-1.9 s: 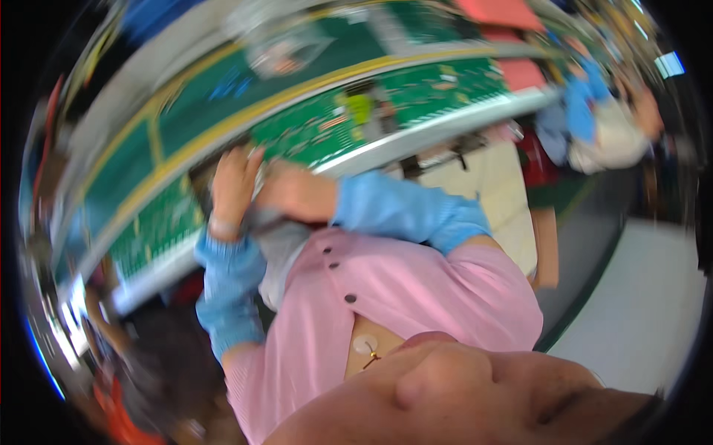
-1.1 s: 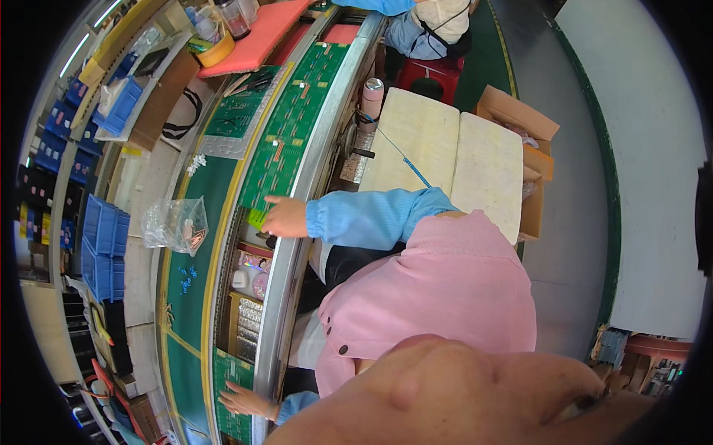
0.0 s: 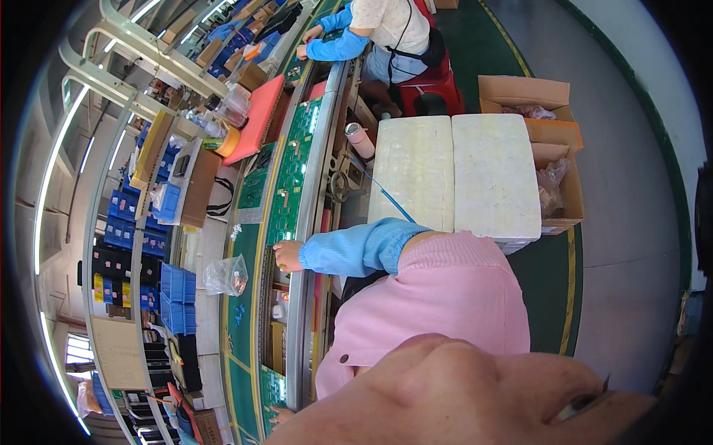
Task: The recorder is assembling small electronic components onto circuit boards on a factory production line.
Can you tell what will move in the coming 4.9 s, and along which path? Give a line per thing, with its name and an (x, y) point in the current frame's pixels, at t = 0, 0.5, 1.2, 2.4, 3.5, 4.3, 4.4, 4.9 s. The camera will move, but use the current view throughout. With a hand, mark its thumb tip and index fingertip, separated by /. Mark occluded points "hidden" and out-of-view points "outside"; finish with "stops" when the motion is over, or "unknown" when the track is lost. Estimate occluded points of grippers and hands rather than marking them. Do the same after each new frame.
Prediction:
green circuit board: (274, 392) (280, 397) (293, 396) (274, 329) stops
green circuit board: (274, 428) (281, 435) (281, 432) (250, 377) stops
clear plastic bag of copper parts: (227, 276) (227, 276) (227, 276) (227, 276) (227, 276) (248, 292) (247, 293) (245, 285)
left hand: (264, 404)/(261, 416) (280, 411)/(278, 426) (295, 415)/(288, 425) (258, 313)/(255, 315) (283, 315)/(279, 315) (285, 315)/(283, 315) (281, 321)/(278, 321) (275, 331)/(275, 331)
right hand: (284, 272)/(284, 267) (291, 272)/(287, 268) (283, 263)/(279, 261) (273, 290)/(267, 292) (266, 291)/(263, 290) (251, 282)/(251, 280) (252, 281)/(250, 280) (269, 299)/(266, 299)

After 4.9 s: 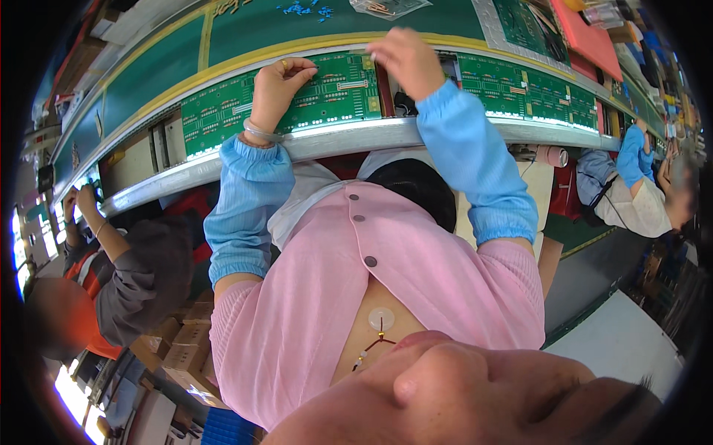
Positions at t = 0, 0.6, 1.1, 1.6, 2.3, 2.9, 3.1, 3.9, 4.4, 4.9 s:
green circuit board: (223, 113) (223, 113) (223, 113) (223, 113) (223, 113) (223, 113) (223, 113) (234, 109) (247, 109) (240, 114)
clear plastic bag of copper parts: (388, 7) (388, 7) (388, 7) (370, 4) outside stops
thin copper strip: (365, 52) (348, 85) (348, 85) (354, 84) (354, 84) hidden hidden hidden hidden hidden
thin copper strip: hidden hidden hidden hidden (392, 22) (359, 74) (351, 84) hidden hidden hidden
left hand: (314, 71)/(312, 67) (317, 70)/(315, 66) (318, 72)/(316, 67) (337, 70)/(334, 67) (337, 74)/(334, 70) (321, 23)/(317, 20) (317, 25)/(314, 17) (191, 123)/(191, 119) (197, 126)/(201, 122) (187, 126)/(191, 122)
right hand: (376, 56)/(373, 50) (367, 88)/(362, 83) (383, 90)/(363, 81) (386, 10)/(390, 10) (403, 30)/(402, 25) (375, 80)/(372, 73) (367, 88)/(362, 80) (376, 36)/(369, 29) (283, 20)/(287, 12) (284, 15)/(288, 13)

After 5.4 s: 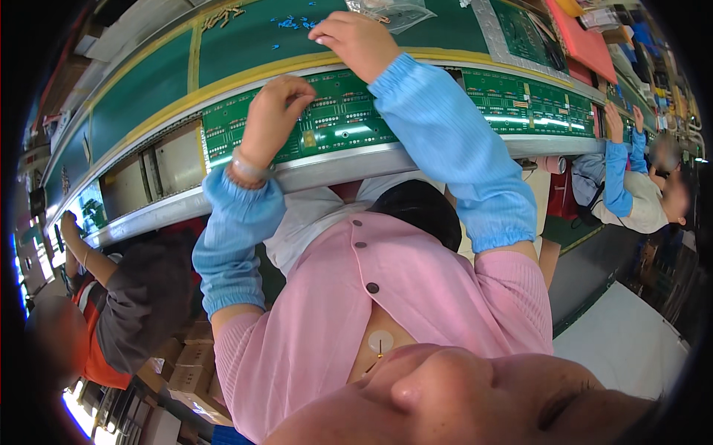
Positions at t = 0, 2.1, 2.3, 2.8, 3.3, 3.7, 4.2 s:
green circuit board: (365, 108) (365, 108) (405, 112) stops
green circuit board: (247, 128) (258, 126) (300, 117) stops
left hand: (311, 99)/(311, 92) (208, 133)/(211, 127) (252, 117)/(254, 112) (305, 94)/(302, 90) (311, 96)/(308, 90) (287, 22)/(280, 21) (280, 20)/(274, 18)
right hand: (320, 42)/(315, 36) (375, 15)/(376, 8) (385, 15)/(388, 12) (406, 14)/(405, 11) (411, 40)/(409, 36) (349, 112)/(342, 107) (352, 117)/(333, 108)

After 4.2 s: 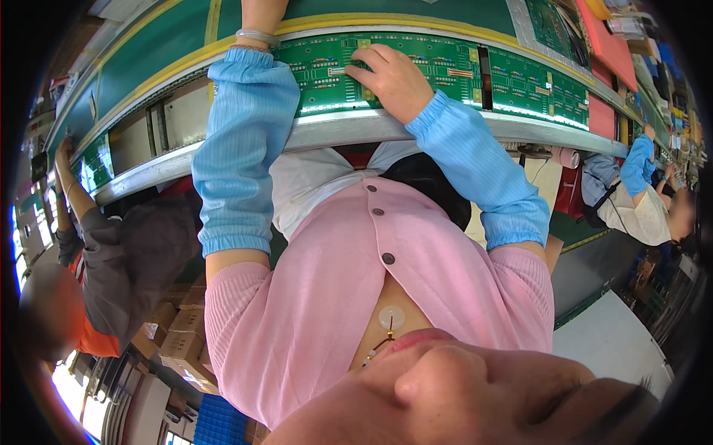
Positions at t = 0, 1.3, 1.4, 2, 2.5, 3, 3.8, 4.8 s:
thin copper strip: hidden hidden hidden hidden hidden hidden (351, 51) (339, 71)
left hand: outside (292, 64)/(288, 60) (296, 62)/(292, 57) outside outside (264, 65)/(263, 59) (265, 64)/(263, 62) (266, 68)/(262, 54)
right hand: (369, 81)/(350, 70) outside outside (359, 73)/(354, 66) (385, 70)/(366, 59) outside (367, 52)/(364, 46) (367, 75)/(350, 69)

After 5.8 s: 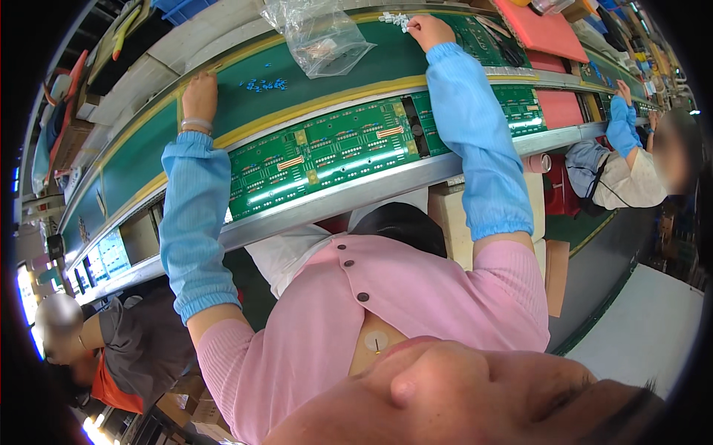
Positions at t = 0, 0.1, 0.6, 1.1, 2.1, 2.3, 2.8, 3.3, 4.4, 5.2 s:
small white connector: hidden hidden hidden (411, 45) (424, 83) (422, 118) (405, 122) (394, 123) stops
small white connector: hidden hidden hidden hidden hidden hidden hidden hidden (398, 32) (333, 82)
left hand: (211, 84)/(213, 83) (226, 82)/(228, 77) (388, 121)/(386, 113) (395, 122)/(391, 114) (399, 121)/(395, 113) (339, 113)/(335, 111) (248, 85)/(244, 81) (249, 89)/(246, 87) (236, 92)/(235, 84) (302, 148)/(298, 140)
right hand: (409, 29)/(409, 25) (413, 27)/(414, 24) (399, 27)/(397, 24) (394, 47)/(403, 47) (407, 81)/(404, 77) (410, 112)/(404, 104) (404, 118)/(401, 111) (405, 94)/(403, 84) (400, 35)/(400, 31) (338, 83)/(338, 75)

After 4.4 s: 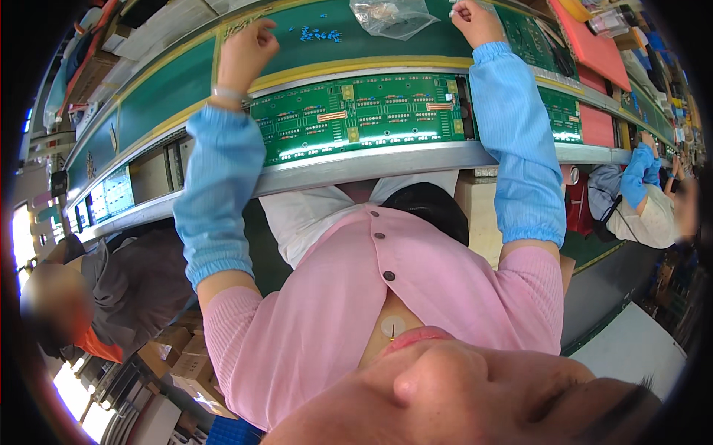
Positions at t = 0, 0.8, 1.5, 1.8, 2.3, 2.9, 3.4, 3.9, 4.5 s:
green circuit board: (484, 109) (484, 109) (484, 109) (484, 109) (484, 109) (500, 106) (487, 102) stops
green circuit board: (559, 116) (559, 116) (559, 116) (559, 116) (559, 116) (558, 117) (540, 112) stops
green circuit board: (304, 120) (304, 120) (304, 120) (304, 120) (314, 118) (376, 104) hidden hidden hidden
green circuit board: hidden hidden hidden hidden (117, 200) (117, 195) (138, 173) (296, 126) (310, 122)
clear plastic bag of copper parts: (391, 17) (391, 17) (391, 17) (391, 17) (391, 17) (391, 17) (391, 17) outside outside
small white connector: (449, 98) (449, 98) (449, 98) (449, 98) (449, 98) (539, 112) hidden hidden hidden
small white connector: (455, 13) (387, 47) (348, 95) (341, 100) (355, 100) (458, 94) hidden hidden hidden
left hand: (278, 40)/(278, 32) (341, 108)/(338, 99) (299, 94)/(294, 84) (234, 129)/(231, 130) (260, 127)/(257, 138) (151, 159)/(143, 158) (162, 183)/(157, 171) (339, 142)/(334, 116) (295, 44)/(291, 43)
right hand: (457, 16)/(457, 13) (393, 48)/(393, 40) (356, 95)/(354, 87) (345, 101)/(345, 97) (292, 196)/(275, 176) (367, 169)/(361, 142) (411, 56)/(410, 52) (384, 20)/(385, 18) (391, 17)/(390, 15)

